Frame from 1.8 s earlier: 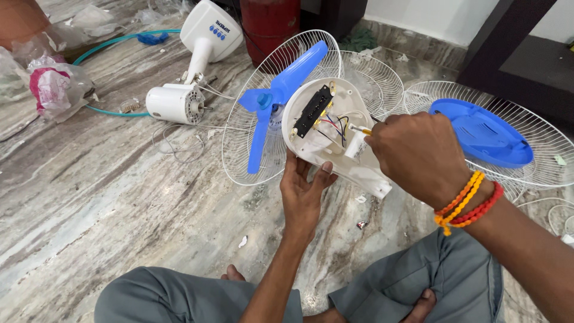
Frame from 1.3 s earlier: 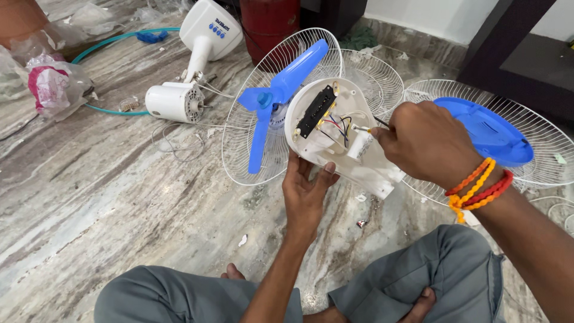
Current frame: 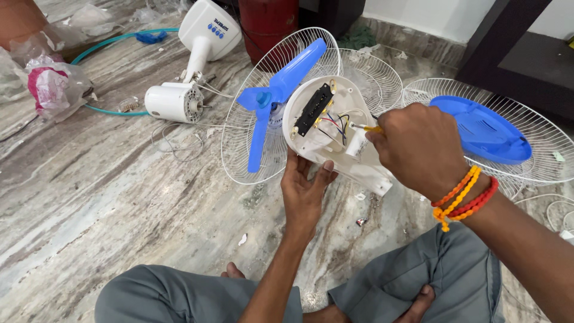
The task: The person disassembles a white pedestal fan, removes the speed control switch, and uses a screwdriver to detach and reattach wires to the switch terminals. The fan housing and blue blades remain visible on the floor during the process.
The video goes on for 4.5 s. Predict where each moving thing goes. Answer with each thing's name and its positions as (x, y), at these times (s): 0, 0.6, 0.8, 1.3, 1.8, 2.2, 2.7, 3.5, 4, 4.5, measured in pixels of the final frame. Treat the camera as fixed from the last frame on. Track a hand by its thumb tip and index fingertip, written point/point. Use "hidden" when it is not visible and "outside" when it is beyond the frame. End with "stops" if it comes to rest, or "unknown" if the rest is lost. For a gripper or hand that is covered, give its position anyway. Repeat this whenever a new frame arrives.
right hand: (371, 138)/(392, 143) (374, 131)/(402, 145) (374, 134)/(399, 144) (366, 133)/(404, 148) (370, 135)/(390, 142) (367, 138)/(403, 145) (374, 138)/(392, 141) (374, 137)/(390, 138) (377, 131)/(400, 142) (368, 142)/(392, 136)

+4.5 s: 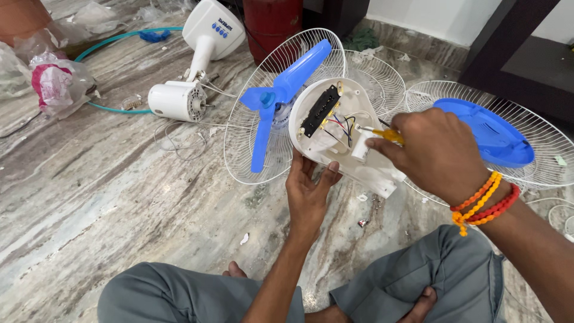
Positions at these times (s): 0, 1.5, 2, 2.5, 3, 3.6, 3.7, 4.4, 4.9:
yellow-handled screwdriver: (386, 134) (377, 131) (385, 133) (383, 133) (384, 132) (375, 130) stops
right hand: (373, 144)/(396, 139) (383, 130)/(405, 145) (375, 140)/(394, 134) (383, 141)/(385, 132) (381, 138)/(393, 135) (379, 130)/(405, 146) (382, 131)/(398, 143) (387, 134)/(394, 132) (388, 132)/(400, 140)

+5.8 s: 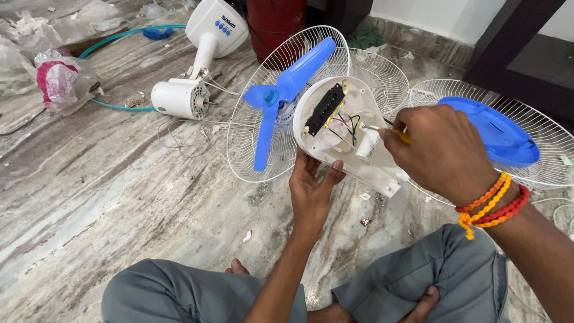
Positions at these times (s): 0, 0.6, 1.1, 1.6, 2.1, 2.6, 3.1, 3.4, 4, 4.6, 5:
yellow-handled screwdriver: (387, 132) (393, 130) (391, 129) (404, 125) (387, 118) (368, 126) (367, 127) (369, 124) (439, 149) (393, 198) hidden
right hand: (387, 138)/(400, 138) (384, 137)/(400, 127) (388, 131)/(398, 132) (394, 126)/(405, 124) (389, 134)/(396, 115) (361, 133)/(367, 130) (361, 132)/(369, 134) (364, 132)/(370, 125) (421, 150)/(424, 150) (387, 207)/(388, 205) (380, 211)/(389, 210)

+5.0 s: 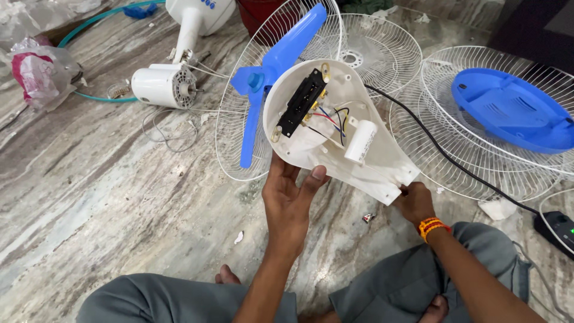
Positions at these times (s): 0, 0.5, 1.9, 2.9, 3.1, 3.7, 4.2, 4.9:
yellow-handled screwdriver: hidden hidden (395, 149) (421, 167) (411, 175) (413, 176) (391, 148) (333, 118)
white cylindrical capacitor: (361, 141) (361, 141) (369, 141) (394, 159) (388, 163) (386, 180) (387, 206) (387, 206)
right hand: (390, 197)/(400, 195) (390, 194)/(400, 191) (366, 148)/(369, 163) (394, 177)/(401, 160) (387, 181)/(401, 163) (391, 186)/(405, 175) (358, 156)/(380, 123) (317, 135)/(335, 119)

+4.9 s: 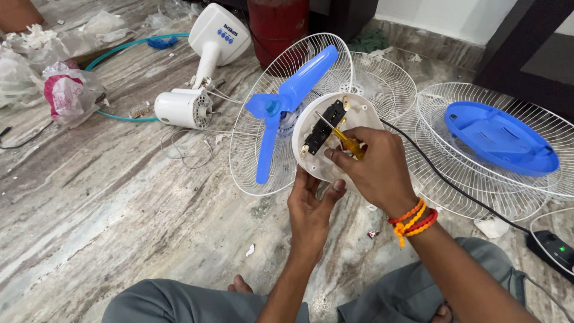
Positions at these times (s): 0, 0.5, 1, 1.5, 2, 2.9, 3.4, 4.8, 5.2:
yellow-handled screwdriver: (343, 139) (366, 138) (349, 134) (366, 126) (401, 126) (478, 139) (488, 149) (494, 173) (488, 151)
white fan base housing: (341, 144) (343, 147) (354, 149) (356, 152) (352, 151) stops
black push-button speed switch: (325, 127) (325, 127) (341, 137) (346, 144) (372, 152) (432, 167) (440, 180) (460, 196) (463, 172)
white cylindrical capacitor: (393, 200) (393, 200) (393, 200) (393, 200) (393, 200) (402, 202) (404, 211) (403, 212) (411, 211)
left hand: (342, 184)/(320, 153) (345, 185)/(321, 153) (357, 195)/(334, 163) (361, 195)/(338, 163) (358, 192)/(334, 160) (351, 187)/(324, 157) (352, 190)/(325, 160) (352, 186)/(323, 156) (352, 186)/(322, 154)
right hand: (330, 152)/(345, 140) (344, 144)/(353, 140) (329, 132)/(356, 139) (340, 133)/(354, 144) (373, 139)/(379, 149) (444, 150)/(442, 139) (452, 160)/(449, 137) (471, 179)/(465, 174) (473, 156)/(464, 148)

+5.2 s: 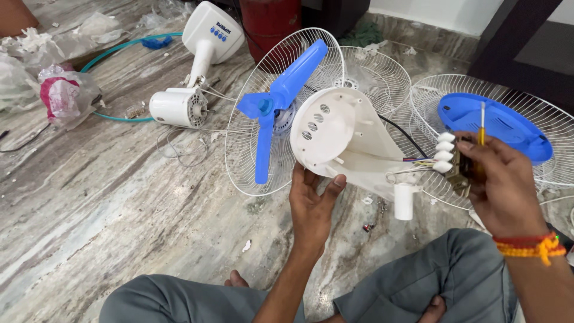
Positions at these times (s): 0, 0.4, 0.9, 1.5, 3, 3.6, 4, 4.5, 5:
yellow-handled screwdriver: (481, 140) (459, 110) (459, 105) (462, 115) (458, 181) (459, 183) (449, 195) (466, 178) (437, 172)
white fan base housing: (344, 141) (342, 140) (357, 156) (367, 172) (363, 167) stops
black push-button speed switch: (456, 161) (448, 144) (443, 140) (446, 152) (430, 182) (415, 195) (399, 195) (397, 188) (390, 194)
white cylindrical capacitor: (404, 202) (416, 194) (412, 189) hidden hidden hidden hidden hidden hidden
left hand: (345, 178)/(315, 148) (331, 179)/(353, 206) (429, 216)/(382, 177) (410, 200)/(397, 159) (406, 195)/(393, 154) (404, 204)/(405, 167) (401, 206)/(396, 161) (390, 197)/(389, 149) (380, 201)/(387, 156)
right hand: (466, 146)/(457, 138) (452, 126)/(438, 116) (446, 119)/(435, 111) (449, 132)/(438, 132) (425, 204)/(430, 180) (422, 202)/(442, 187) (417, 211)/(430, 192) (441, 184)/(439, 174) (423, 187)/(411, 171)

